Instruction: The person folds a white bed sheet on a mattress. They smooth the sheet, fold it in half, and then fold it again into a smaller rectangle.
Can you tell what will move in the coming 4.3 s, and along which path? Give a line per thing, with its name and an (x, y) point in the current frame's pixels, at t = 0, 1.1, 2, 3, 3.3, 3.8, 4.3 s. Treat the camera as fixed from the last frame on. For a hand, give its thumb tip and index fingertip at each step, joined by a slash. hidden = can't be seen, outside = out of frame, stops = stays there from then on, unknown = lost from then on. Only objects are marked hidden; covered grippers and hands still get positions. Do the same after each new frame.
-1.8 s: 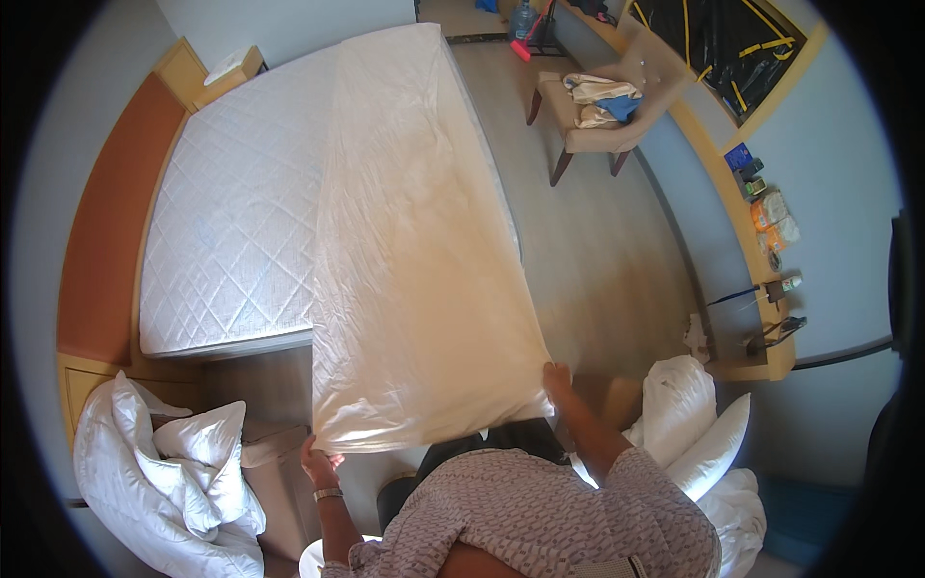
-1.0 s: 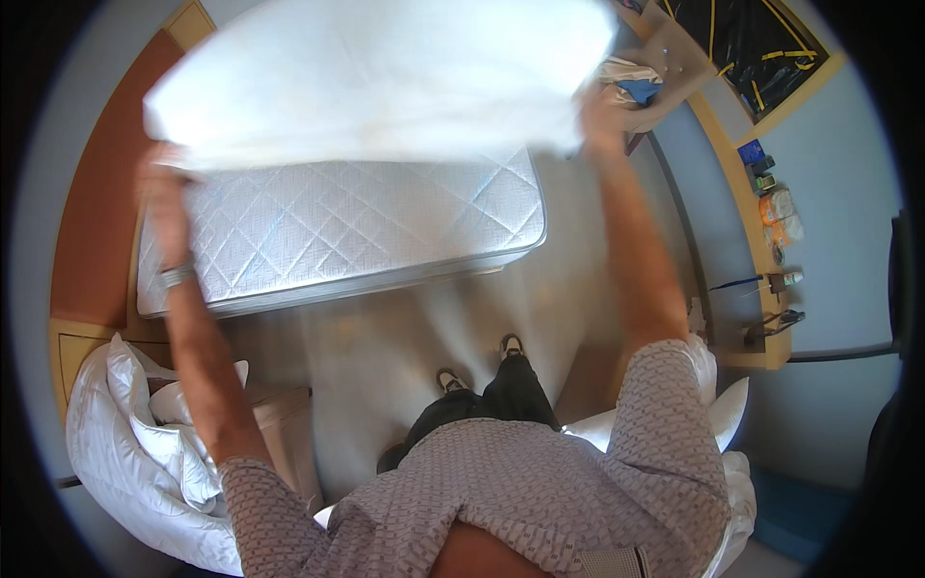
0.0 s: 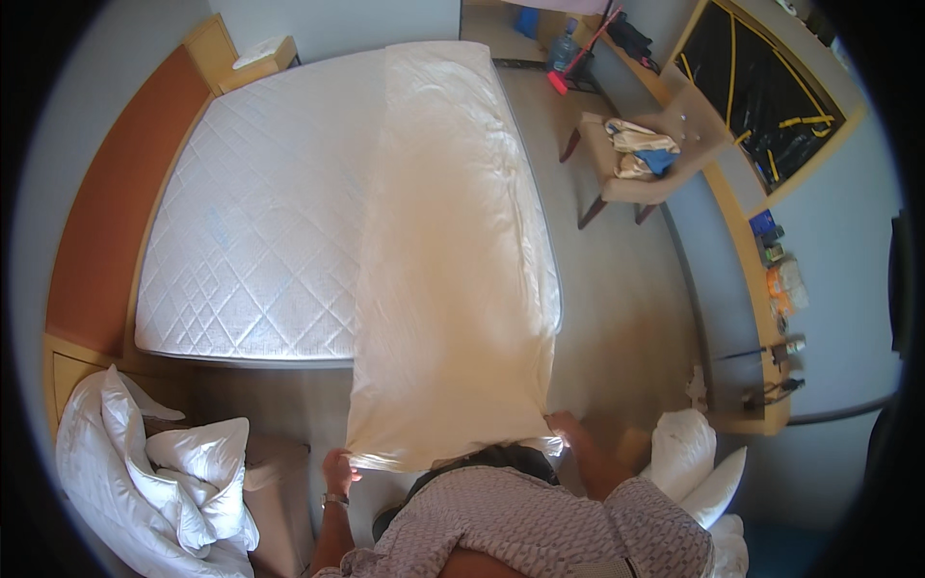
white bed sheet: (451, 267) (395, 129) (411, 241) (427, 199) (427, 199) (429, 181) (421, 156)
left hand: (343, 458)/(350, 454) (256, 221)/(262, 221) (290, 403)/(293, 393) (474, 319)/(473, 318) (477, 265)/(476, 265) (469, 259)/(469, 260) (487, 267)/(481, 268)
right hand: (544, 418)/(548, 421) (516, 170)/(518, 178) (518, 364)/(522, 370) (635, 379)/(636, 377) (641, 347)/(641, 346) (648, 283)/(647, 284) (627, 227)/(626, 232)

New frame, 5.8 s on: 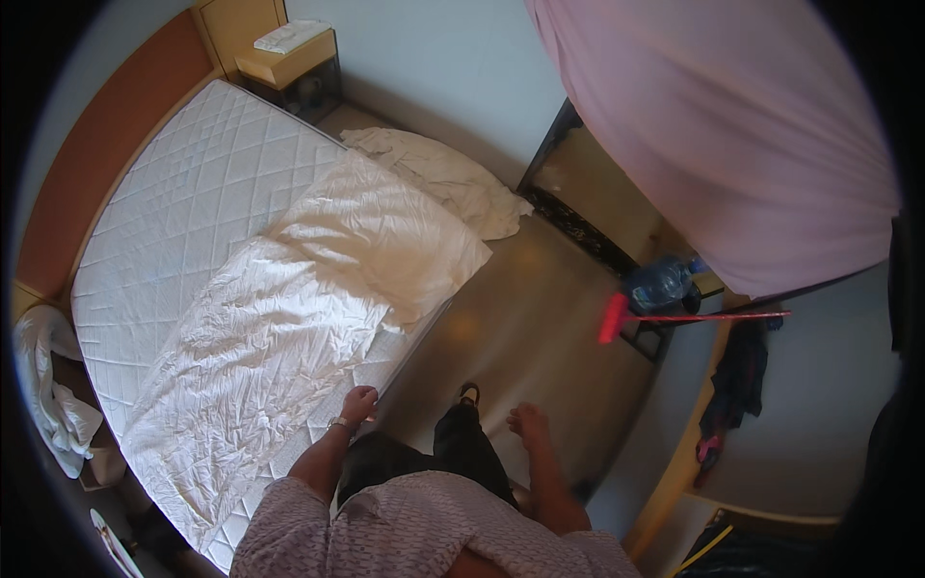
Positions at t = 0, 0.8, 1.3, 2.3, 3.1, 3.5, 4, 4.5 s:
white bed sheet: (296, 318) (296, 318) (294, 321) (322, 285) (310, 302) stops
left hand: (375, 391)/(376, 391) (408, 341)/(406, 341) (405, 335)/(399, 333) (400, 322)/(393, 315) (407, 308)/(417, 298) (411, 310)/(415, 303) (440, 275)/(441, 272) (467, 263)/(463, 258)
right hand: (519, 402)/(517, 402) (466, 211)/(465, 212) (342, 178)/(329, 164) (366, 149)/(361, 149) (424, 276)/(420, 277) (445, 259)/(444, 257) (468, 262)/(455, 254) (478, 240)/(476, 241)

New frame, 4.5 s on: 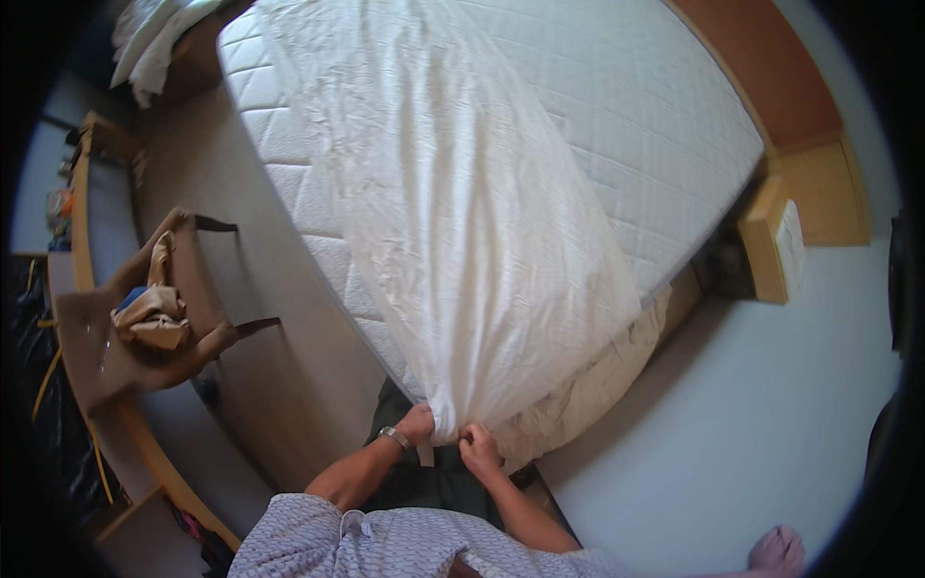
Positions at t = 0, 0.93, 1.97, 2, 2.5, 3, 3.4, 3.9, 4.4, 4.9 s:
white bed sheet: (455, 210) (481, 233) (519, 254) (519, 254) (502, 258) (496, 271) (515, 276) (524, 299) (542, 308) (535, 307)
left hand: (446, 413)/(455, 410) (441, 419)/(445, 403) (439, 427)/(445, 419) (440, 427)/(446, 419) (450, 427)/(453, 422) (454, 415)/(457, 414) (470, 416)/(472, 412) (473, 402)/(475, 403) (462, 412)/(468, 404) (449, 408)/(445, 405)
right hand: (466, 438)/(465, 436) (543, 377)/(544, 375) (641, 311)/(641, 307) (643, 310)/(643, 307) (634, 319)/(636, 316) (468, 437)/(491, 421) (488, 432)/(492, 425) (481, 428)/(462, 417) (524, 429)/(521, 411) (499, 438)/(496, 426)

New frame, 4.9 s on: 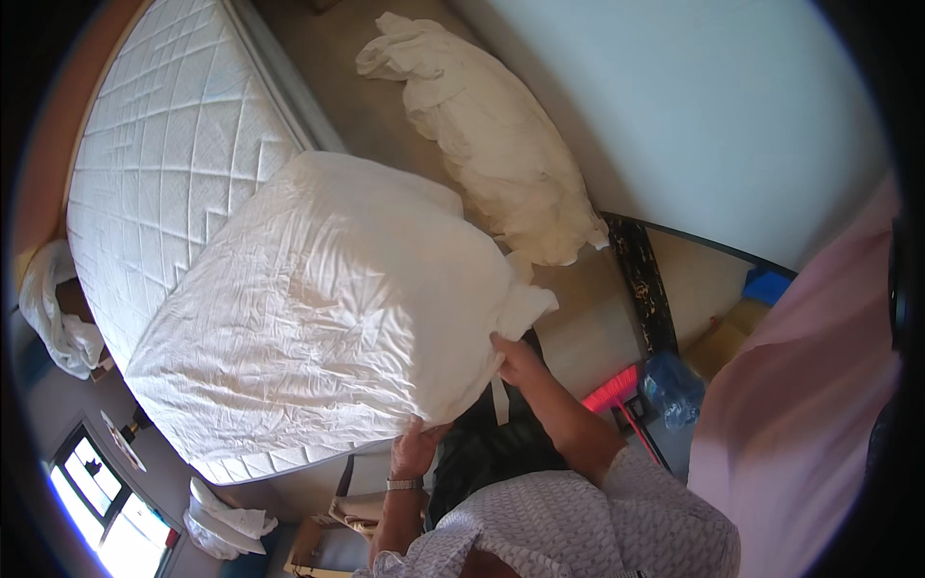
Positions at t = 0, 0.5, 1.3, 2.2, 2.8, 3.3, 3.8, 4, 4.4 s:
white bed sheet: (325, 303) (294, 326) (298, 348) (259, 337) (250, 341) (236, 377) (231, 344) (267, 312) (276, 304)
left hand: (413, 419)/(425, 403) (443, 394)/(454, 383) (461, 377)/(464, 366) (465, 360)/(486, 351) (416, 348)/(432, 332) (353, 466)/(358, 450) (259, 458)/(265, 443) (282, 425)/(287, 411) (381, 387)/(384, 370)
right hand: (493, 333)/(486, 321) (496, 290)/(502, 275) (348, 157)/(363, 142) (287, 93)/(309, 88) (174, 136)/(195, 135) (121, 146)/(143, 140) (109, 246)/(124, 235) (160, 246)/(173, 235) (248, 162)/(261, 156)

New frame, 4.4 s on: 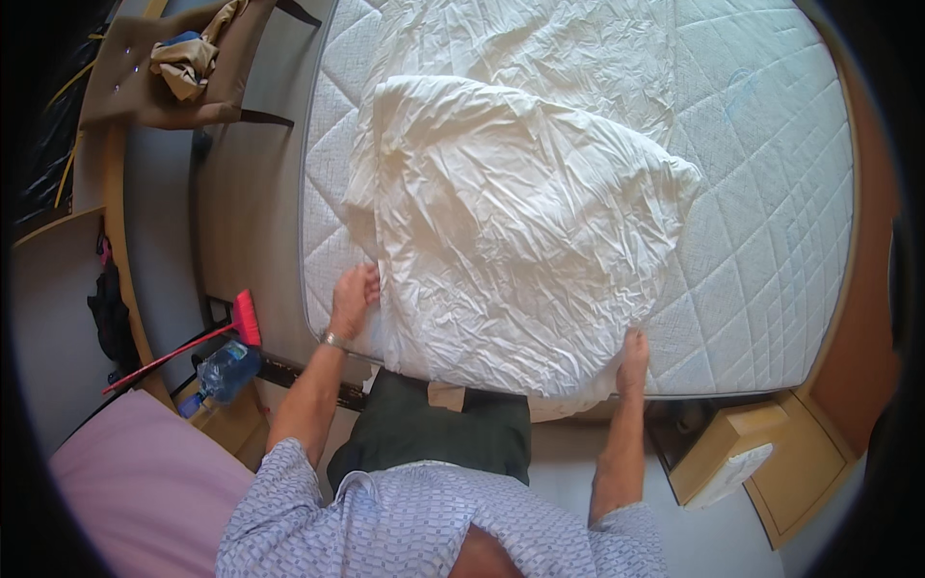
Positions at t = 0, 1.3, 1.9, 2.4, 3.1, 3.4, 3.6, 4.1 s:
white bed sheet: (520, 202) (531, 223) (523, 224) (528, 225) (521, 222) (509, 248) (516, 226) (512, 200)
left hand: (360, 265)/(374, 268) (390, 341)/(391, 338) (382, 337)/(378, 335) (391, 327)/(395, 319) (350, 307)/(358, 301) (300, 241)/(295, 212) (331, 120)/(335, 108) (364, 243)/(368, 244)
right hand: (630, 329)/(624, 327) (614, 355)/(631, 356) (613, 353)/(629, 355) (617, 356)/(617, 352) (644, 378)/(635, 379) (733, 352)/(724, 344) (753, 252)/(745, 246) (642, 305)/(650, 304)

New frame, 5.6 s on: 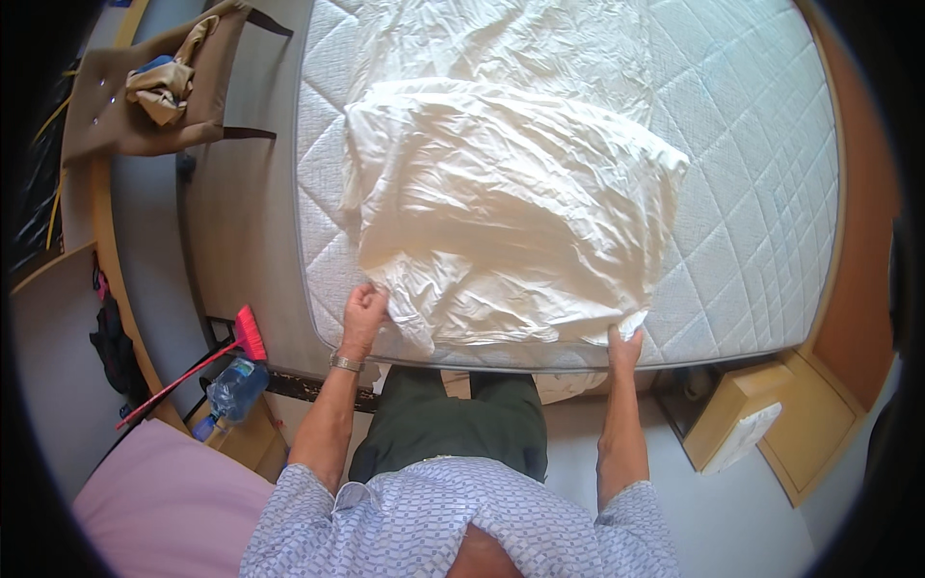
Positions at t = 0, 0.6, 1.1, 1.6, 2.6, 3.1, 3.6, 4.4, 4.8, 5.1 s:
white bed sheet: (506, 188) (512, 187) (508, 174) (517, 166) (504, 187) stops
left hand: (379, 289)/(377, 288) (400, 310)/(400, 316) (370, 304)/(371, 309) (404, 337)/(402, 326) (485, 200)/(484, 160) (389, 132)/(373, 97) (462, 224)/(456, 182) (422, 297)/(407, 267) (390, 312)/(365, 286) (463, 319)/(452, 290)
right hand: (620, 322)/(629, 322) (632, 322)/(632, 321) (633, 321)/(632, 321) (631, 320)/(633, 317) (560, 253)/(580, 226) (637, 179)/(656, 161) (529, 229)/(547, 201) (556, 295)/(571, 273) (582, 312)/(607, 292) (502, 308)/(510, 281)

